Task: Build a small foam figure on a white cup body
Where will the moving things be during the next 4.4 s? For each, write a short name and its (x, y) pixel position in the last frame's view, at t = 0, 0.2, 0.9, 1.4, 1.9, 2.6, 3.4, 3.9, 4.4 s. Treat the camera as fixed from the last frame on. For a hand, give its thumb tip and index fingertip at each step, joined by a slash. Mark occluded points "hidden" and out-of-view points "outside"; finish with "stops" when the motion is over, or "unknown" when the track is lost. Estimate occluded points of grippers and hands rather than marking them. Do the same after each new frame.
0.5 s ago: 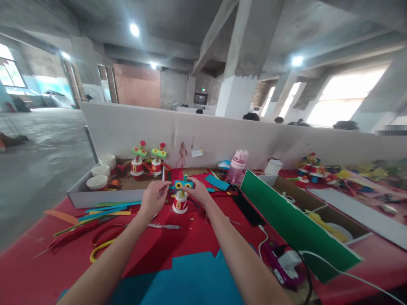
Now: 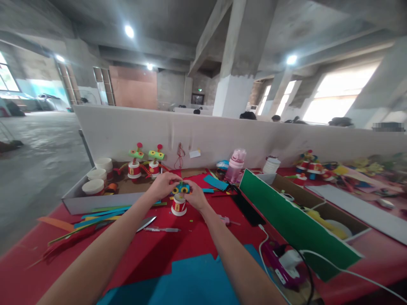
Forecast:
left hand: (178, 183)/(183, 182) (178, 183)/(181, 182) (178, 183)/(181, 178) (178, 186)/(179, 182) (179, 185)/(180, 183) (179, 186)/(180, 184) (169, 185)/(170, 178) (155, 206)/(158, 202) (155, 207)/(157, 204)
right hand: (179, 194)/(180, 183) (179, 195)/(180, 184) (181, 182)/(185, 191) (182, 183)/(187, 190) (184, 182)/(188, 189) (184, 183)/(189, 190) (201, 179)/(196, 187) (193, 205)/(191, 218) (160, 233)/(162, 243)

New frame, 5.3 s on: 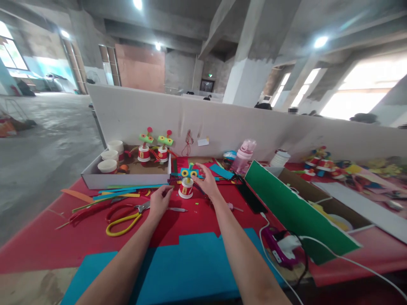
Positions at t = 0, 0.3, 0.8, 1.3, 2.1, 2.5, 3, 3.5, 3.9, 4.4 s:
slim silver craft knife: (177, 209) (177, 209) (177, 209) (177, 209) (177, 209) (177, 209) (177, 209) (177, 209) (177, 209) (166, 212)
left hand: (173, 189)/(173, 189) (187, 181)/(182, 180) (179, 177)/(174, 179) (135, 168)/(133, 166) (189, 188)/(187, 177) (191, 185)/(186, 178) (191, 185)/(186, 179) (185, 187)/(181, 174) (168, 195)/(167, 187) (158, 196)/(160, 193)
right hand: (193, 175)/(196, 164) (193, 174)/(194, 166) (195, 173)/(196, 168) (195, 172)/(196, 167) (192, 178)/(193, 178) (205, 179)/(204, 182) (242, 187)/(240, 189) (215, 228)/(213, 231) (184, 242)/(183, 248) (165, 211)/(167, 216)

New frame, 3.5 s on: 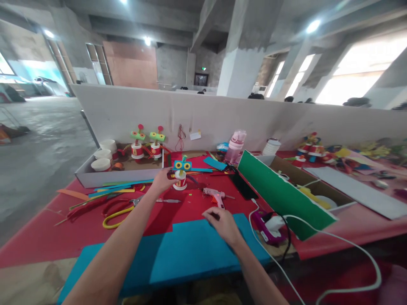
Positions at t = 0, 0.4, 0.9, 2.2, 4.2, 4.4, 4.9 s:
orange foam tube: (118, 165) (118, 165) (118, 165) (118, 165) hidden (140, 154) (176, 187)
slim silver craft knife: (167, 201) (167, 201) (157, 202) (156, 192) hidden hidden hidden
left hand: (178, 180)/(173, 168) (160, 188)/(160, 181) (151, 189)/(153, 187) (156, 190)/(159, 189) unknown
right hand: (204, 214)/(203, 217) (175, 228)/(174, 233) (158, 203)/(160, 207) (169, 195)/(170, 201) (166, 196)/(172, 205) (168, 193)/(170, 202) (182, 184)/(178, 185)

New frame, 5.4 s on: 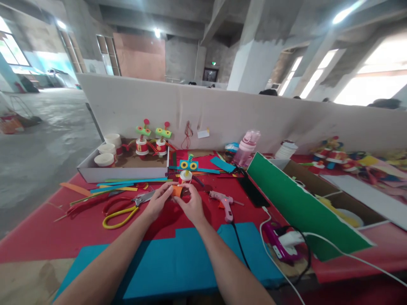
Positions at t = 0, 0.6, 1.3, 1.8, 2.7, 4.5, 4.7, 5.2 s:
orange foam tube: (177, 191) (179, 191) (167, 188) (177, 191) (182, 192) (174, 190) stops
left hand: (174, 188)/(178, 184) (177, 191)/(178, 187) (164, 181)/(171, 180) (171, 185)/(176, 187) (177, 194)/(177, 186) unknown
right hand: (175, 196)/(181, 186) (181, 192)/(180, 193) (179, 193)/(181, 192) (176, 196)/(180, 185) (189, 183)/(180, 193) (172, 195)/(174, 191) stops

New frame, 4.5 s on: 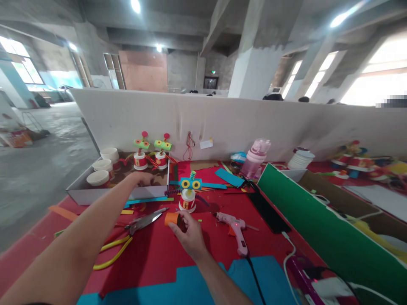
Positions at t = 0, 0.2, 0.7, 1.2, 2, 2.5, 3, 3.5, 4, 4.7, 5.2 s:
orange foam tube: (172, 219) (172, 218) (173, 219) (173, 219) (173, 219) (173, 219) (172, 219) (173, 218) (173, 218) (186, 212) (182, 215)
small red foam piece: hidden hidden hidden hidden (145, 172) (148, 181) stops
right hand: (171, 223)/(174, 216) (171, 223)/(174, 216) (171, 222)/(174, 217) (172, 222)/(174, 216) (172, 221)/(175, 216) (171, 221)/(175, 216) (171, 221)/(174, 216) (171, 221)/(174, 215) (172, 221)/(175, 216) (191, 208)/(185, 212) (196, 209)/(186, 214)

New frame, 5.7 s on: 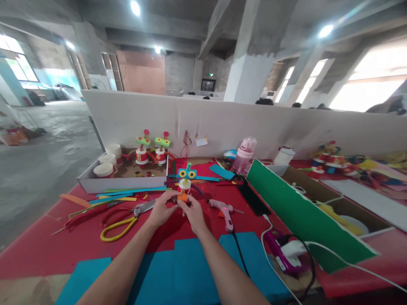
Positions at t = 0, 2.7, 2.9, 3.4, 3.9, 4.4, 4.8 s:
white cup figure with blue foam head: (185, 185) (186, 185) (184, 185) (185, 180) (166, 144) (151, 137) (151, 138)
orange foam tube: (182, 199) (206, 198) (206, 198) (207, 197) (191, 200) (178, 211) (184, 204)
left hand: (179, 205)/(181, 195) (180, 194)/(177, 189) (185, 194)/(181, 186) (189, 190)/(182, 184) (166, 149)/(166, 147) (140, 136)/(152, 135) (139, 135)/(150, 135)
right hand: (179, 199)/(179, 199) (208, 191)/(200, 192) (209, 191)/(201, 191) (209, 190)/(200, 193) (185, 195)/(184, 198) (175, 215)/(174, 206) (227, 209)/(229, 209)

